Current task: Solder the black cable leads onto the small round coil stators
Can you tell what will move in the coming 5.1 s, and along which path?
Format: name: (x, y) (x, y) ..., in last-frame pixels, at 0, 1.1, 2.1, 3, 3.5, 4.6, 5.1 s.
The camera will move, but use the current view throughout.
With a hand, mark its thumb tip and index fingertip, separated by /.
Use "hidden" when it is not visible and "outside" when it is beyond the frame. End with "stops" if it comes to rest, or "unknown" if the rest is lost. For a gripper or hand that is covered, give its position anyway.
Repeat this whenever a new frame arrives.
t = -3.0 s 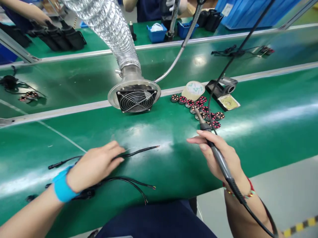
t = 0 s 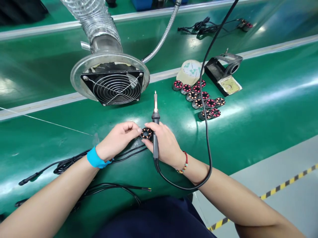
soldering iron: (156, 132) (158, 131) (167, 132) (167, 132) (166, 130) (191, 137) (169, 136)
thin silver solder wire: (62, 126) (60, 130) (60, 128) (66, 123) (63, 131) (75, 131) (74, 130)
left hand: (144, 128)/(136, 135) (144, 135)/(138, 139) (143, 137)/(138, 139) (146, 132)/(144, 142) (142, 134)/(140, 138) (140, 131)/(139, 138) (139, 131)/(140, 137)
right hand: (144, 137)/(143, 125) (146, 135)/(146, 121) (155, 132)/(155, 118) (149, 135)/(155, 118) (154, 132)/(153, 117) (166, 132)/(163, 132) (155, 128)/(150, 116)

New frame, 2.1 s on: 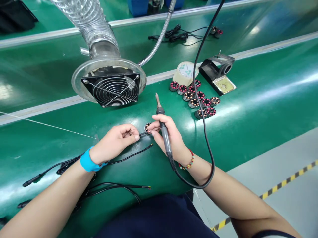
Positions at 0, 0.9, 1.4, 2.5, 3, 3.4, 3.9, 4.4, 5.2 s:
soldering iron: (164, 131) (164, 130) (163, 129) (186, 134) (166, 134) (156, 132) (156, 132) (179, 133) (176, 132)
thin silver solder wire: (62, 129) (68, 124) (65, 132) (76, 131) (75, 131) (71, 131) (70, 130) (76, 130) (80, 130)
left hand: (141, 136)/(137, 139) (144, 131)/(142, 141) (141, 133)/(138, 137) (138, 131)/(138, 137) (137, 131)/(139, 137) (138, 129)/(137, 135) (141, 132)/(139, 136) stops
right hand: (152, 131)/(152, 118) (147, 134)/(153, 117) (152, 131)/(150, 117) (162, 131)/(160, 130) (153, 127)/(147, 116) (149, 128)/(139, 119) (147, 129)/(140, 119) (160, 129)/(156, 124) (159, 129)/(156, 122)

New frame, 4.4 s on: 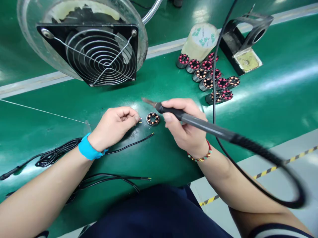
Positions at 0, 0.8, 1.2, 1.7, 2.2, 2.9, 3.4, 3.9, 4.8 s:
soldering iron: (191, 120) (188, 119) (158, 123) (155, 123) (160, 122) (158, 121) (184, 126) (204, 132) (181, 121)
bundled black cable: (56, 154) (59, 152) (55, 153) (48, 158) (47, 161) (51, 157) (54, 155) (58, 154) (58, 155)
thin silver solder wire: (50, 114) (56, 114) (52, 112) (45, 115) (40, 110) (45, 119) (48, 119) (56, 121) (56, 120)
right hand: (165, 114)/(160, 107) (164, 115)/(160, 106) (148, 119)/(136, 106) (145, 121)/(136, 106) (147, 122)/(141, 103) (147, 119)/(137, 106) (160, 117)/(156, 106) (173, 124)/(165, 126) (160, 116)/(157, 96)

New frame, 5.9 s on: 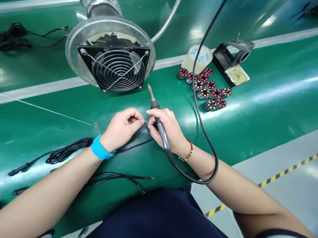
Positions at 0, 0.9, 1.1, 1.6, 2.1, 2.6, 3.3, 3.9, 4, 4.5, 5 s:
soldering iron: (160, 126) (169, 124) (167, 125) (160, 125) (197, 125) (203, 130) (189, 122) (159, 124) (160, 124) (160, 124) (157, 123)
bundled black cable: (67, 152) (66, 152) (67, 152) (69, 152) (72, 150) (75, 149) (75, 149) (71, 150) (69, 152) (62, 158) (61, 156)
thin silver solder wire: (60, 114) (64, 96) (68, 106) (73, 115) (80, 116) (87, 118) (86, 118) (78, 115) (73, 114) (59, 116) (57, 116)
right hand: (151, 123)/(145, 113) (153, 124)/(151, 108) (157, 125)/(149, 110) (151, 121)/(143, 110) (173, 119)/(169, 118) (177, 124)/(169, 126) (167, 118)/(165, 108) (152, 123)/(144, 112) (154, 122)/(145, 111) (154, 126)/(146, 109) (151, 123)/(143, 112)

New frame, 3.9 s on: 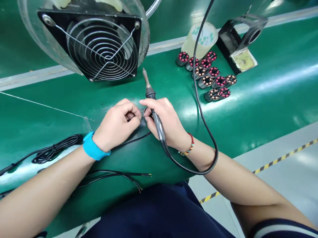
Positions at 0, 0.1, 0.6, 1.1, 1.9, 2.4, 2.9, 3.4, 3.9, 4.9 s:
soldering iron: (156, 118) (156, 117) (157, 117) (154, 116) (161, 116) (164, 117) (161, 123) (169, 123) (257, 83) (169, 112)
bundled black cable: (54, 150) (51, 151) (41, 160) (40, 158) (45, 155) (60, 147) (11, 121) stops
round copper coil stator: (148, 112) (148, 113) (149, 116) (148, 112) (152, 115) (154, 114) (105, 97) stops
round copper coil stator: (213, 95) (213, 95) (213, 95) (213, 95) (213, 95) (213, 95) (213, 95) (213, 95) (213, 95) (158, 111)
round red coil stator: (225, 93) (225, 93) (225, 93) (225, 93) (225, 93) (225, 93) (225, 93) (225, 93) (226, 92) (195, 107)
thin silver solder wire: (52, 108) (45, 107) (24, 110) (20, 110) outside outside outside (6, 95) (46, 113) (18, 114)
left hand: (138, 117)/(139, 119) (138, 118)/(139, 113) (138, 114)/(134, 117) (139, 112)/(137, 119) (108, 82)/(107, 83) (49, 154)/(44, 150) (79, 96)/(106, 106) (148, 116)/(145, 119) (135, 125)/(138, 125) (127, 120)/(129, 121)
right hand: (148, 116)/(138, 104) (150, 115)/(139, 103) (150, 119)/(140, 101) (147, 117)/(137, 103) (151, 120)/(146, 101) (150, 117)/(149, 99) (144, 131)/(142, 115) (152, 121)/(146, 113) (241, 80)/(239, 71) (160, 117)/(154, 114)

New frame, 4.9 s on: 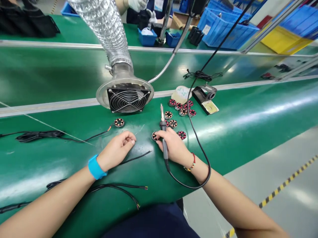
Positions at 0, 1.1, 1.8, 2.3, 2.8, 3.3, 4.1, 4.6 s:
soldering iron: (164, 138) (154, 142) (152, 144) (163, 137) (165, 141) (167, 141) (162, 146) (161, 144)
bundled black cable: (60, 184) (60, 184) (60, 184) (67, 183) (65, 181) (64, 182) (60, 183) (55, 186)
round copper coil stator: (156, 136) (146, 142) (145, 145) (151, 139) stops
thin silver solder wire: (57, 130) (79, 122) (72, 133) (72, 126) (66, 137) (73, 127) (59, 141) (59, 145)
left hand: (135, 141)/(135, 142) (134, 137)/(137, 139) (141, 139)/(136, 147) (142, 158)/(142, 158) (144, 148)/(139, 150) (142, 144)/(136, 157) (144, 149)/(141, 153) (139, 145)/(138, 148)
right hand: (158, 140)/(153, 138) (146, 147)/(144, 135) (146, 150)/(142, 137) (159, 141)/(153, 128) (153, 143)/(156, 129) (151, 143)/(158, 128) (149, 147)/(152, 133) (153, 141)/(149, 129)

